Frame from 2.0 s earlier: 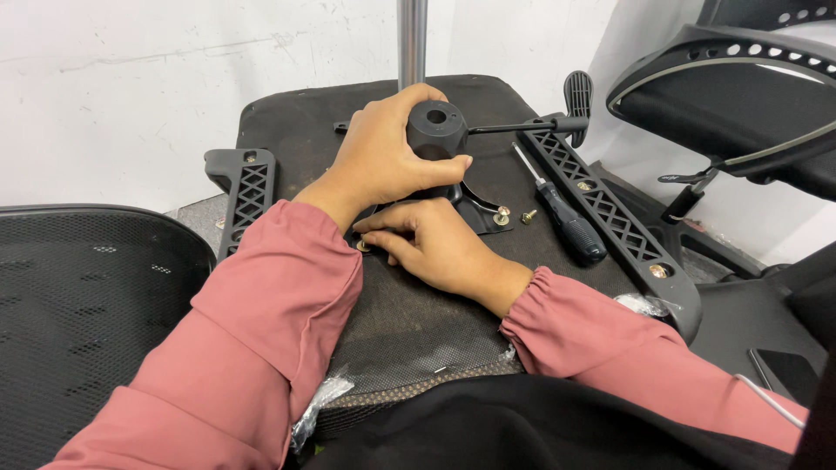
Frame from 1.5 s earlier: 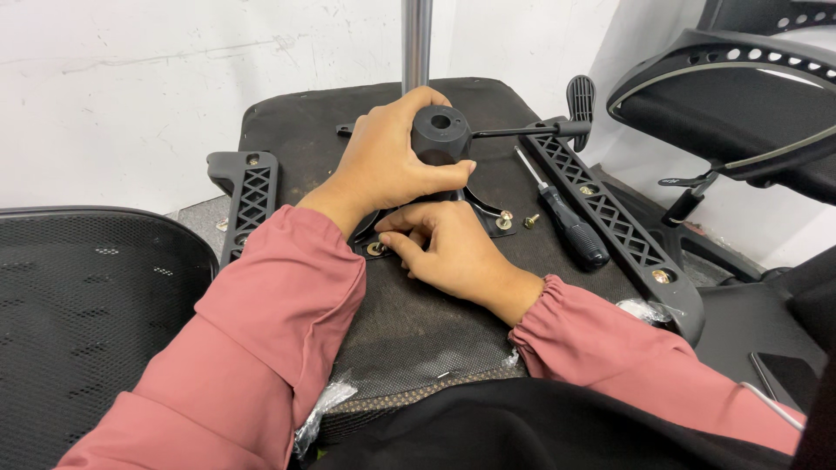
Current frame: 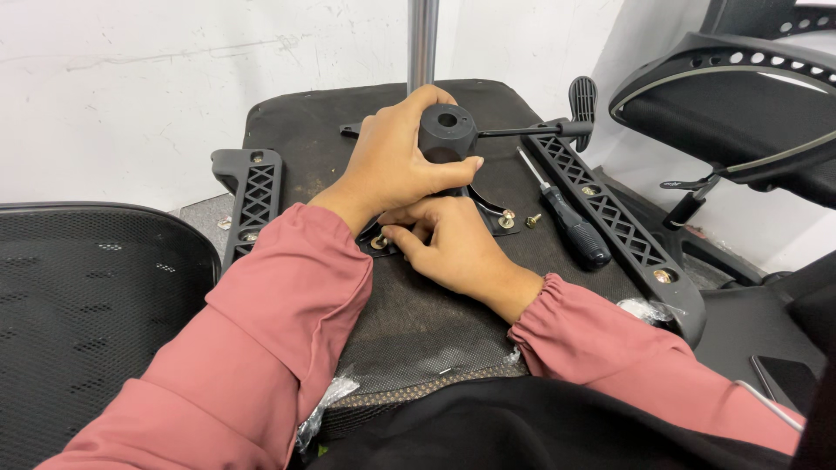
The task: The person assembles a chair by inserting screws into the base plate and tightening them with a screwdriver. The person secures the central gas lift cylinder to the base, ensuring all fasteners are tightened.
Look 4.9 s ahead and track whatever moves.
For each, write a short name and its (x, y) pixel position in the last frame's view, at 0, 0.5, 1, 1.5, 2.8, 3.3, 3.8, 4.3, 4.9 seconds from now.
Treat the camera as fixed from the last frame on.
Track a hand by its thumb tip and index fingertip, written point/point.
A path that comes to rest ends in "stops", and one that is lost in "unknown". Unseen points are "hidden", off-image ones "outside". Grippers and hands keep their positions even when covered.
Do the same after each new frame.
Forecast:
right hand: (393, 234)/(389, 224) (387, 236)/(382, 225) (387, 242)/(378, 228) (389, 232)/(379, 220) (383, 242)/(372, 231) (380, 249)/(367, 237) (373, 246)/(373, 237) (369, 247)/(375, 239) (372, 255)/(375, 234)

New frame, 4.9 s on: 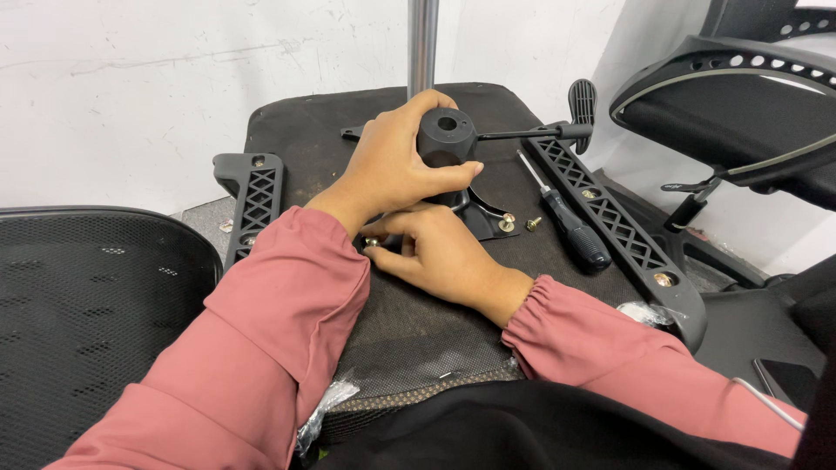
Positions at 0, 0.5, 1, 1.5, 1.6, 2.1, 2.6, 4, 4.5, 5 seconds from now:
right hand: (372, 257)/(374, 237) (369, 257)/(385, 229) (368, 251)/(384, 242) (364, 259)/(389, 240) (367, 262)/(396, 243) (514, 213)/(510, 197) (513, 229)/(508, 215) (552, 232)/(574, 198) (541, 238)/(571, 204) (551, 221)/(569, 204)

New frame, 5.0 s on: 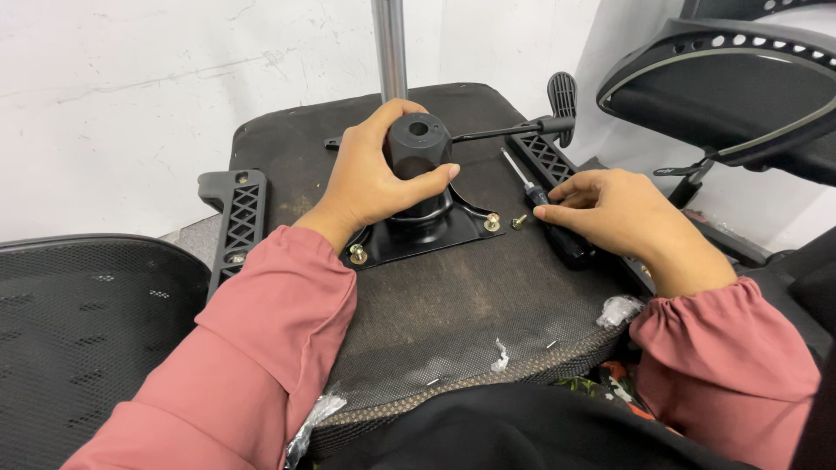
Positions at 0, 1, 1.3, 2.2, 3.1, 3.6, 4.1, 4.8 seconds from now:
brass screw: (519, 221) (515, 222) (504, 208) (507, 171) (702, 219) hidden hidden hidden
left hand: (453, 173)/(431, 127) (342, 112)/(349, 123) (355, 126)/(348, 130) (370, 148)/(350, 141) (370, 152)/(354, 148) stops
right hand: (540, 215)/(559, 196) (516, 230)/(515, 216) (511, 209)/(509, 199) (511, 178)/(504, 174) (740, 223)/(728, 226) (744, 367)/(749, 380) (744, 398)/(753, 405) (708, 361)/(717, 358)

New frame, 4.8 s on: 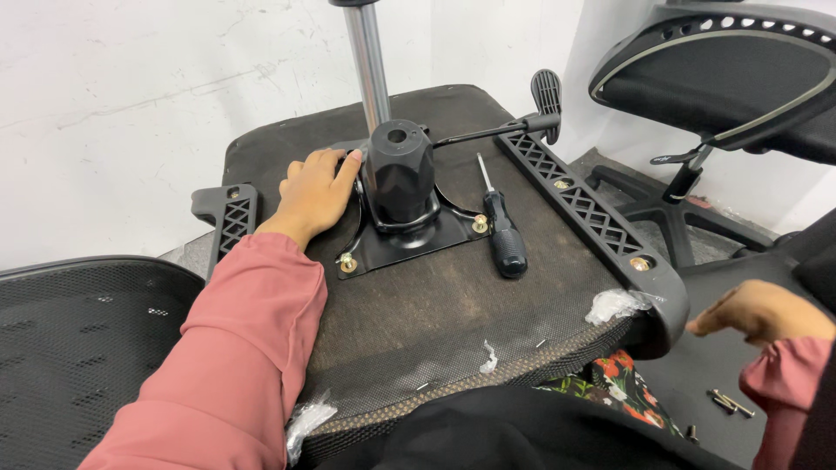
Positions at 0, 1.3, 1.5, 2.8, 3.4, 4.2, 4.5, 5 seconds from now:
brass screw: hidden (431, 93) (423, 82) (434, 117) (428, 122) (430, 121) hidden hidden
left hand: (355, 159)/(342, 153) (326, 144)/(329, 163) (296, 153)/(293, 150) (326, 154)/(327, 150) (324, 154)/(326, 150) (325, 154)/(327, 150) (328, 156)/(329, 150) (331, 157)/(327, 156)
right hand: (713, 347)/(723, 343) (442, 78)/(433, 92) (434, 70)/(429, 85) (437, 108)/(438, 117) (429, 114)/(429, 121) (434, 86)/(443, 93) (406, 116)/(401, 124) (418, 133)/(417, 141)

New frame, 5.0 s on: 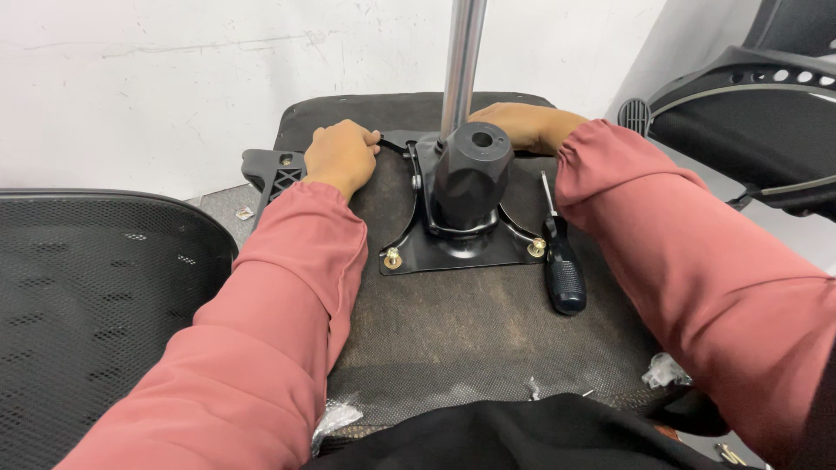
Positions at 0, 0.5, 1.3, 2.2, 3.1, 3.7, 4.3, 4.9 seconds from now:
brass screw: hidden hidden (488, 84) (381, 137) (397, 96) (368, 115) (373, 123) (378, 123)
left hand: (378, 146)/(373, 143) (375, 145)/(373, 142) (372, 146)/(373, 141) (374, 150)/(370, 121) (397, 109)/(396, 78) (372, 118)/(366, 106) (373, 122)/(372, 110) (375, 122)/(379, 110)
right hand: (472, 137)/(468, 146) (497, 115)/(504, 122) (500, 84)/(490, 72) (389, 138)/(377, 129) (400, 96)/(403, 83) outside/(464, 2) (458, 3)/(450, 10) (458, 2)/(451, 13)

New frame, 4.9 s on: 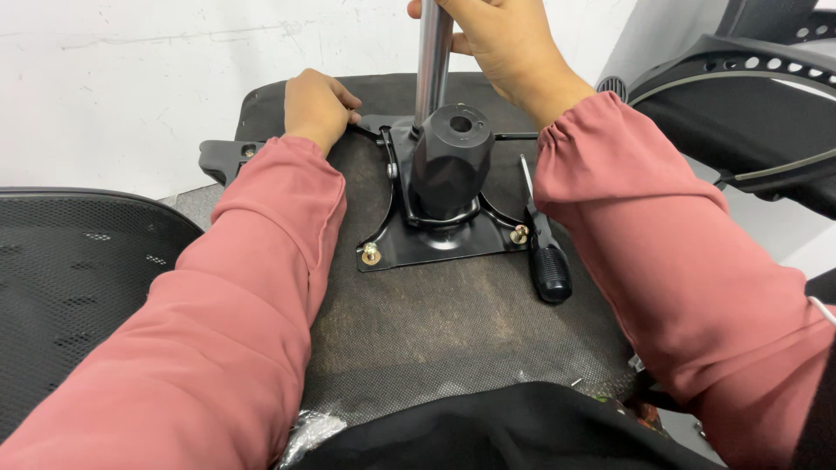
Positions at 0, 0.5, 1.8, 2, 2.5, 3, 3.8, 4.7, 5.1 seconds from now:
left hand: (350, 115)/(354, 102) (354, 114)/(357, 103) (345, 116)/(351, 84) (334, 119)/(349, 86) (361, 65)/(366, 15) (473, 76)/(473, 60) (470, 92)/(455, 98) (454, 121)/(449, 101) (454, 120)/(449, 103)
right hand: outside outside outside outside outside (449, 25)/outside (495, 105)/(491, 91) (465, 113)/(464, 104) (462, 113)/(468, 108)

